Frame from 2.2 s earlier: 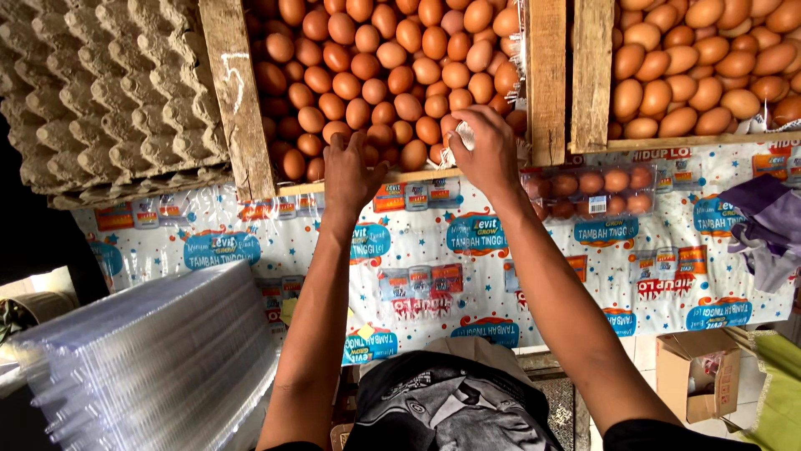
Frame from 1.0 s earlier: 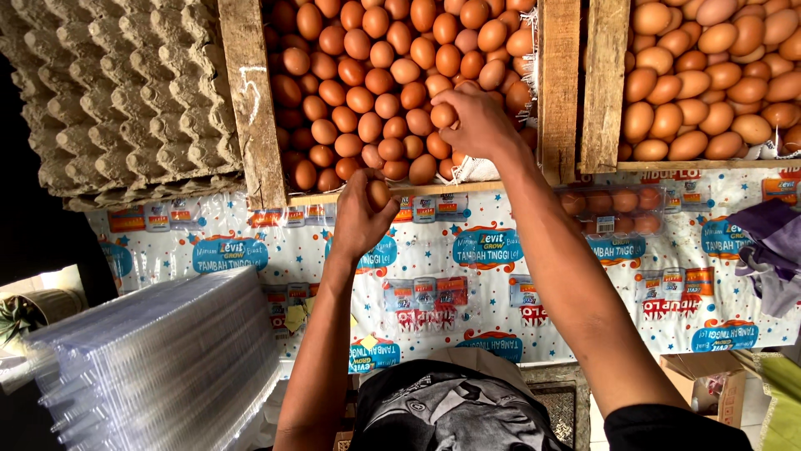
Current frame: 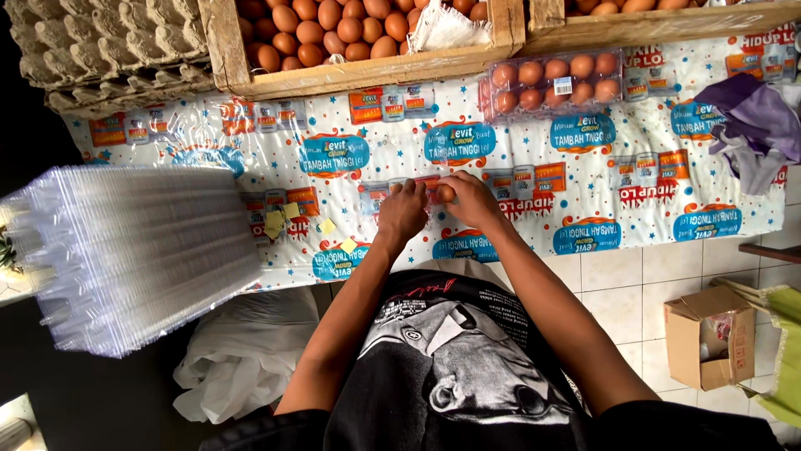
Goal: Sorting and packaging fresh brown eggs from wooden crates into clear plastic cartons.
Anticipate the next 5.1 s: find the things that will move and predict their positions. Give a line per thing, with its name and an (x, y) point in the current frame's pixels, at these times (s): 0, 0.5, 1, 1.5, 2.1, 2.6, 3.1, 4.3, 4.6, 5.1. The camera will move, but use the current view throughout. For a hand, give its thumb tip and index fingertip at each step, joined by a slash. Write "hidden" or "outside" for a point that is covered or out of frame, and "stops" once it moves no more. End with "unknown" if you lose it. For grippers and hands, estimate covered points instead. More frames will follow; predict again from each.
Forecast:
brown egg: hidden hidden hidden hidden hidden hidden outside outside outside (343, 56)
left hand: (420, 210)/(421, 191) (422, 205)/(426, 196) (419, 207)/(426, 194) (420, 210)/(429, 200) (415, 216)/(415, 193) (327, 146)/(324, 132) (249, 1)/outside outside outside (314, 93)/(285, 63)
right hand: (446, 206)/(438, 181) (449, 206)/(437, 186) (448, 208)/(439, 184) (451, 208)/(439, 183) (442, 197)/(444, 175) (398, 119)/(400, 105) (326, 26)/outside (314, 9)/outside (319, 14)/(321, 1) (335, 64)/(335, 54)

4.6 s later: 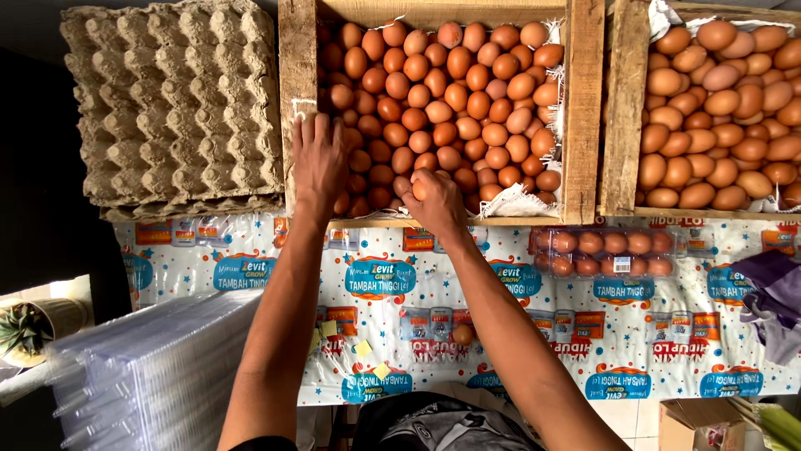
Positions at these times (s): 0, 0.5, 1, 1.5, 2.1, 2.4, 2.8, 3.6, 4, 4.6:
brown egg: hidden (378, 252) (422, 334) (421, 337) (422, 334) (422, 332) (423, 330) (422, 341) stops
brown egg: (421, 189) (440, 246) (471, 326) (453, 345) (439, 331) (438, 331) (442, 334) (445, 340) stops
left hand: (340, 146)/(340, 123) (398, 277)/(374, 246) (440, 372)/(424, 345) (421, 367)/(431, 354) (422, 365)/(426, 357) (418, 360)/(424, 350) (419, 356)/(424, 341) (433, 377)/(426, 345) (406, 305)/(395, 315) (358, 127)/(354, 113)
right hand: (408, 188)/(412, 178) (428, 263)/(430, 255) (464, 365)/(466, 340) (455, 379)/(451, 356) (448, 361)/(442, 344) (449, 359)/(441, 343) (448, 366)/(444, 345) (452, 375)/(452, 350) (474, 335)/(475, 339) (462, 204)/(463, 201)

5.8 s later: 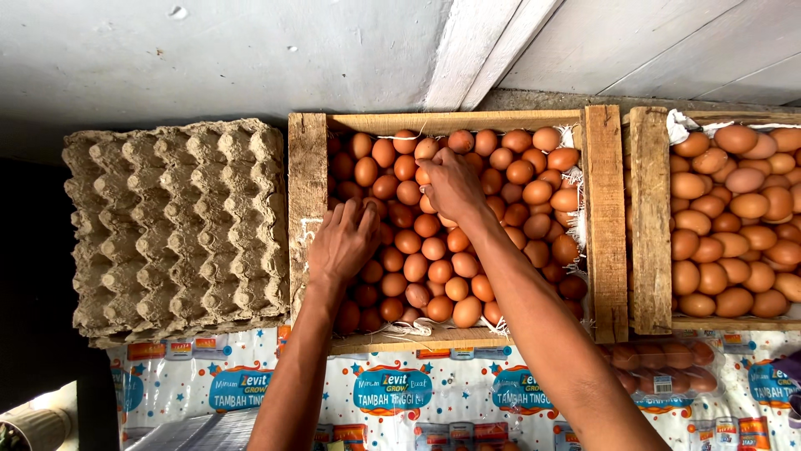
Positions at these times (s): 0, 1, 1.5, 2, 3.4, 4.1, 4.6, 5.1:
brown egg: hidden (399, 351) outside (409, 450) (411, 441) stops
brown egg: (424, 174) (465, 324) (483, 437) outside outside outside stops
left hand: (379, 227)/(373, 206) (418, 399)/(412, 372) outside outside outside outside outside outside
right hand: (421, 188)/(419, 172) (441, 374)/(452, 339) outside outside outside outside outside outside

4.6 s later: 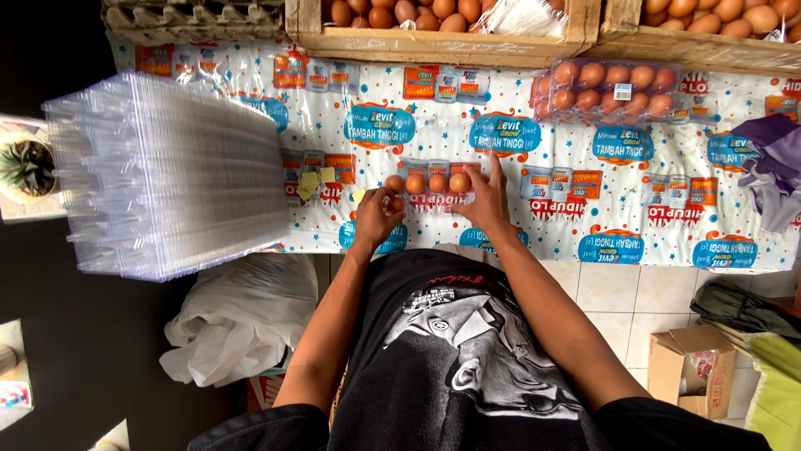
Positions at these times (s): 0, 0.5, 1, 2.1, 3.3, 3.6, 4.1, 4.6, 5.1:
brown egg: hidden hidden hidden hidden outside (413, 54) (413, 167) hidden hidden
brown egg: hidden hidden hidden outside outside outside (458, 139) (450, 194) (437, 198)
left hand: (400, 215)/(393, 196) (400, 200)/(393, 180) (386, 147)/(379, 154) outside outside (431, 39)/(421, 26) (428, 175)/(425, 154) (419, 196)/(421, 186) (418, 197)/(419, 191)
right hand: (448, 205)/(463, 164) (451, 198)/(465, 160) (463, 159)/(468, 143) outside outside outside (453, 140)/(452, 124) (445, 204)/(450, 177) (439, 210)/(436, 190)

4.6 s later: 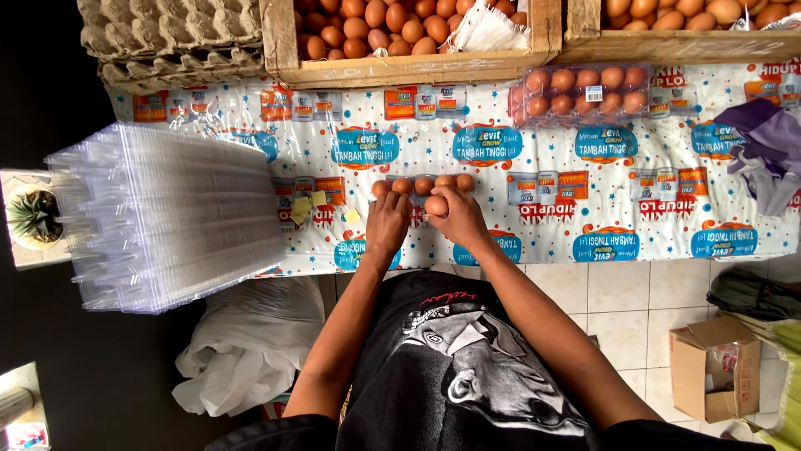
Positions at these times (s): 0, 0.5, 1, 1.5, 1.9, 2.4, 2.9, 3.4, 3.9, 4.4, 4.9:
left hand: (405, 210)/(406, 200) (405, 211)/(405, 205) (405, 213)/(406, 203) (406, 216)/(405, 206) (408, 209)/(404, 202) (385, 147)/(383, 138) (357, 9)/(356, 7) outside outside outside outside
right hand: (428, 215)/(431, 189) (426, 222)/(420, 202) (427, 218)/(419, 200) (426, 215)/(420, 198) (426, 202)/(431, 200) (460, 156)/(454, 146) (439, 32)/(437, 20) outside outside outside outside

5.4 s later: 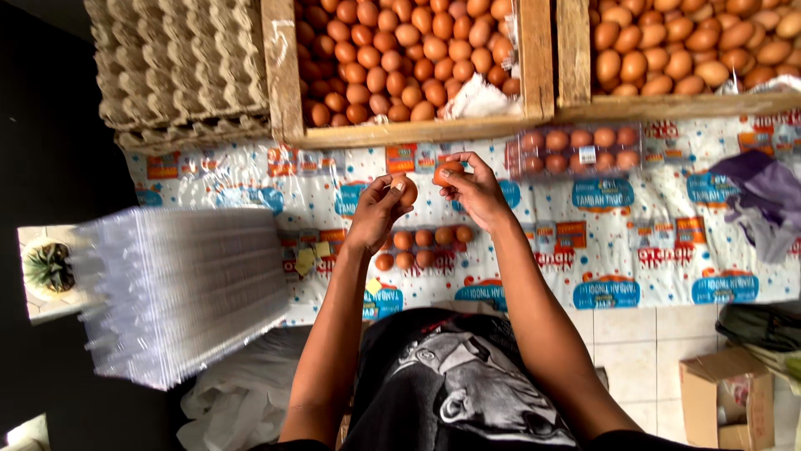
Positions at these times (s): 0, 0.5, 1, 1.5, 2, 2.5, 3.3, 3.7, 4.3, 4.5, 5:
brown egg: (404, 192) (438, 259) hidden hidden hidden hidden (446, 260) stops
brown egg: (448, 173) (476, 253) (468, 256) stops
left hand: (403, 182)/(405, 176) (450, 270)/(441, 247) (448, 273)/(452, 257) (450, 265)/(452, 259) (452, 267)/(452, 258) (453, 268)/(453, 257) (356, 219)/(363, 214) (382, 267)/(379, 261) (455, 283)/(440, 284) (460, 275)/(440, 275) (459, 268)/(440, 273)
right hand: (443, 172)/(448, 158) (470, 267)/(477, 245) (471, 270)/(469, 252) (473, 273)/(469, 254) (474, 272)/(470, 253) (471, 272)/(472, 254) (492, 201)/(476, 206) (478, 243)/(477, 238) (476, 252)/(481, 238) stops

